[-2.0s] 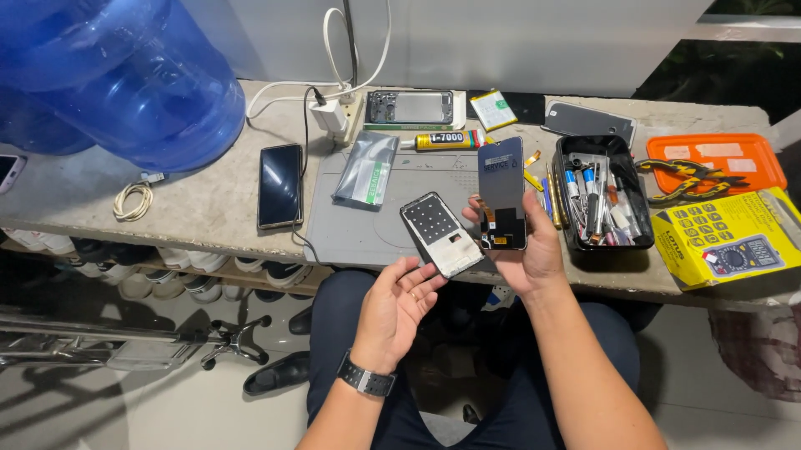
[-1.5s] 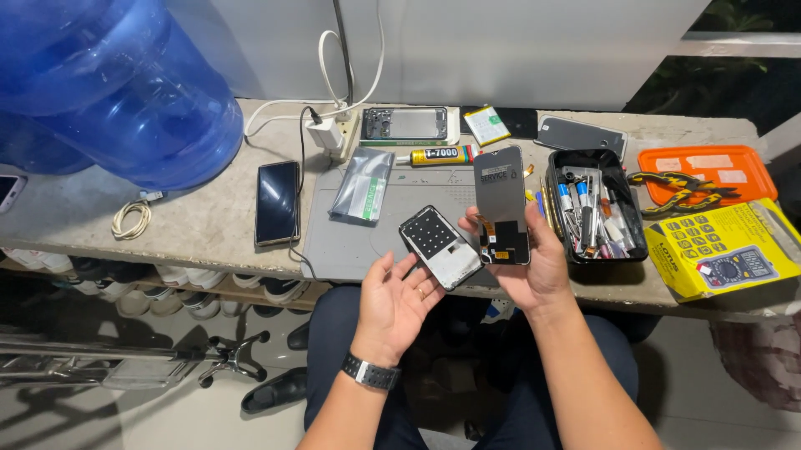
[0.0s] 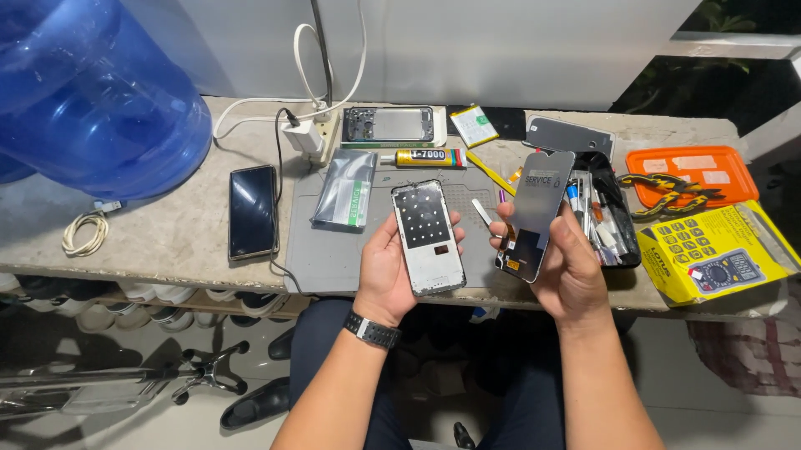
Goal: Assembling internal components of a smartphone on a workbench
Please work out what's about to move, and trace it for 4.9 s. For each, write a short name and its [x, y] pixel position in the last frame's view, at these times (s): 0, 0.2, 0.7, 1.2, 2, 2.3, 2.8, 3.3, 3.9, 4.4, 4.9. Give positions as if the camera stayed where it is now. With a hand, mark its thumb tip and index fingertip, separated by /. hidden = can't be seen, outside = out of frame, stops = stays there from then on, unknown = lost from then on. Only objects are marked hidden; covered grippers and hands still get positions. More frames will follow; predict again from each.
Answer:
black smartphone display panel with flex cable: [536, 215] [518, 223] [503, 227] [522, 215] [507, 221] [509, 220] [537, 209] [502, 229] [473, 246] [466, 252] [464, 253]
black and silver smartphone midframe: [427, 238] [420, 234] [415, 238] [431, 267] [438, 274] [433, 271] [431, 266] [416, 248] stops
left hand: [398, 213]/[438, 202] [390, 213]/[426, 203] [391, 223]/[404, 209] [405, 238]/[454, 227] [417, 245]/[473, 234] [411, 242]/[465, 229] [405, 237]/[458, 224] [393, 229]/[424, 210] [396, 230]/[419, 210] [393, 226]/[418, 207] [401, 229]/[422, 210]
right hand: [558, 220]/[531, 190] [536, 229]/[519, 198] [524, 232]/[501, 205] [554, 206]/[508, 204] [526, 213]/[504, 203] [531, 211]/[512, 199] [551, 207]/[545, 192] [497, 240]/[522, 197] [471, 259]/[489, 208] [465, 269]/[478, 214] [462, 271]/[473, 218]

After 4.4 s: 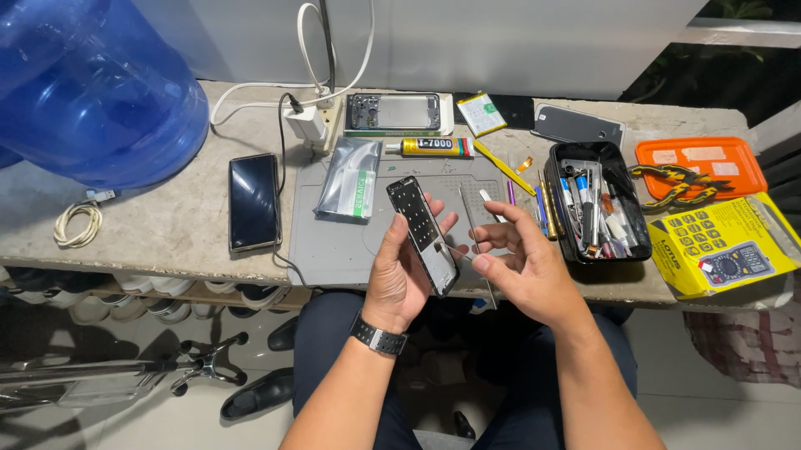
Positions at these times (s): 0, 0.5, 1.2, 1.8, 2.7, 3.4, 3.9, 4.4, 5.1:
black smartphone display panel with flex cable: [477, 244] [474, 245] [467, 246] [462, 244] [459, 244] [457, 245] [457, 244] [454, 246] [424, 234]
black and silver smartphone midframe: [423, 235] [428, 237] [445, 244] [450, 242] [452, 242] [450, 243] [450, 243] [451, 244] [421, 236]
left hand: [402, 217]/[426, 197] [410, 220]/[430, 201] [439, 226]/[450, 204] [451, 229]/[463, 207] [453, 228]/[463, 206] [453, 229]/[463, 206] [455, 229]/[464, 207] [451, 231]/[463, 210] [395, 210]/[430, 195]
right hand: [476, 262]/[488, 205] [472, 264]/[484, 209] [463, 266]/[478, 211] [453, 268]/[471, 211] [454, 265]/[469, 210] [451, 267]/[467, 211] [450, 268]/[467, 211] [448, 270]/[466, 212] [596, 196]/[523, 191]

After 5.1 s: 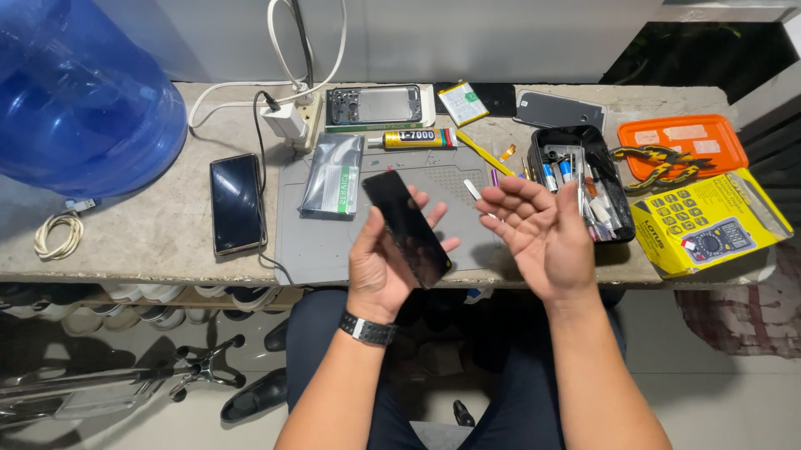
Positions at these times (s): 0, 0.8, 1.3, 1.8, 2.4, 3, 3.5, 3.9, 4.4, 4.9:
black smartphone display panel with flex cable: [407, 229] [369, 223] [382, 226] [401, 234] [488, 177] [483, 177] [483, 177] [471, 180] [443, 194] [460, 215]
black and silver smartphone midframe: [404, 231] [389, 229] [379, 228] hidden hidden hidden hidden hidden hidden hidden
left hand: [376, 206]/[412, 189] [320, 208]/[377, 177] [340, 211]/[392, 180] [363, 214]/[420, 188] [413, 224]/[417, 209] [434, 253]/[419, 253] [412, 193]/[392, 208] [417, 160]/[429, 155] [429, 185]/[424, 173] [449, 203]/[447, 188]
right hand: [574, 183]/[504, 180] [448, 235]/[432, 245] [423, 260]/[411, 250] [410, 273]/[409, 260] [488, 213]/[492, 200] [479, 215]/[488, 202] [478, 214]/[485, 198] [471, 220]/[476, 204] [447, 232]/[449, 214] [492, 203]/[499, 178]

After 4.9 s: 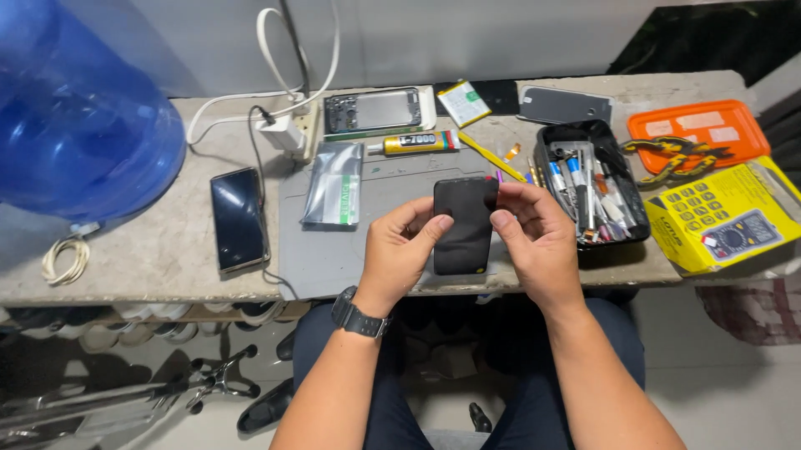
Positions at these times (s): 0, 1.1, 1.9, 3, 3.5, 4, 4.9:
black smartphone display panel with flex cable: [463, 225] [484, 245] [481, 246] [468, 228] stops
left hand: [451, 214]/[448, 199] [467, 229]/[469, 217] [470, 229]/[470, 220] [455, 217]/[443, 190] [311, 181]/[329, 159] [468, 224]/[446, 184] [459, 209]/[453, 200]

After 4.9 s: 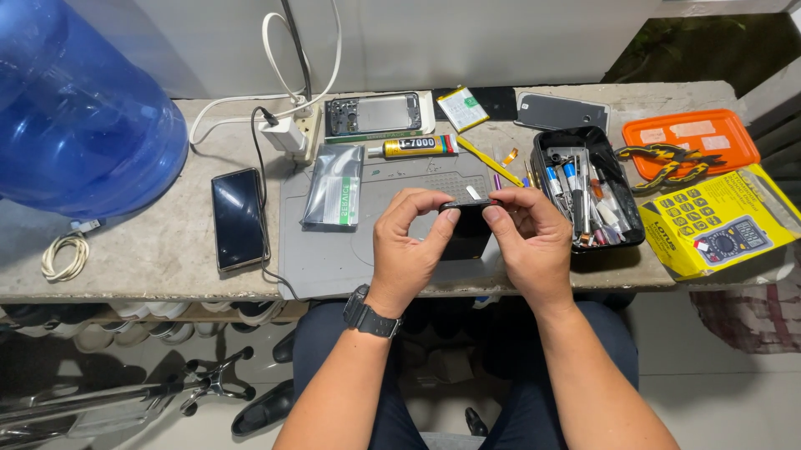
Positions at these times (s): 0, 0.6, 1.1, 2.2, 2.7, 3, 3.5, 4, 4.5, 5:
black smartphone display panel with flex cable: [466, 230] [465, 229] [466, 228] [458, 219] [460, 224] [459, 221] [459, 220] [465, 222] [475, 210] [486, 201]
left hand: [456, 210]/[451, 201] [456, 209]/[451, 203] [459, 218]/[446, 192] [439, 212]/[436, 198] [441, 211]/[436, 197] [442, 211]/[438, 198] [440, 211]/[436, 199] [442, 214]/[442, 200] [454, 219]/[440, 186] [450, 203]/[456, 187]
right hand: [488, 207]/[493, 194] [488, 206]/[492, 193] [489, 204]/[493, 192] [485, 214]/[494, 182] [481, 212]/[484, 192] [481, 210]/[484, 194] [481, 210]/[484, 195] [486, 208]/[489, 193] [494, 206]/[500, 195] [506, 198]/[512, 191]

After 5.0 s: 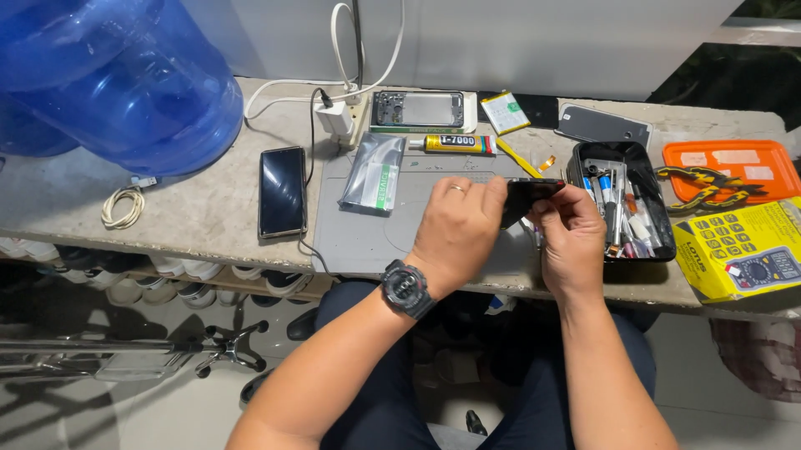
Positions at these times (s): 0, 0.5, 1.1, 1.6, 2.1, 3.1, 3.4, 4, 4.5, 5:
black smartphone display panel with flex cable: [523, 199] [517, 205] [512, 198] [467, 174] [479, 183] [486, 192] [486, 191] [490, 185] [500, 182] [488, 175]
left hand: [490, 195]/[498, 181] [491, 217]/[496, 204] [493, 214]/[495, 201] [457, 191]/[454, 187] [471, 196]/[469, 190] [475, 206]/[473, 201] [470, 207]/[468, 201] [481, 210]/[475, 189] [487, 234]/[474, 182] [485, 225]/[472, 173]
right hand: [541, 200]/[549, 194] [542, 201]/[549, 195] [541, 198]/[551, 184] [555, 196]/[532, 197] [503, 220]/[512, 186] [521, 211]/[521, 198] [521, 210]/[520, 197] [521, 209]/[522, 197] [534, 205]/[534, 195] [532, 200]/[524, 185]

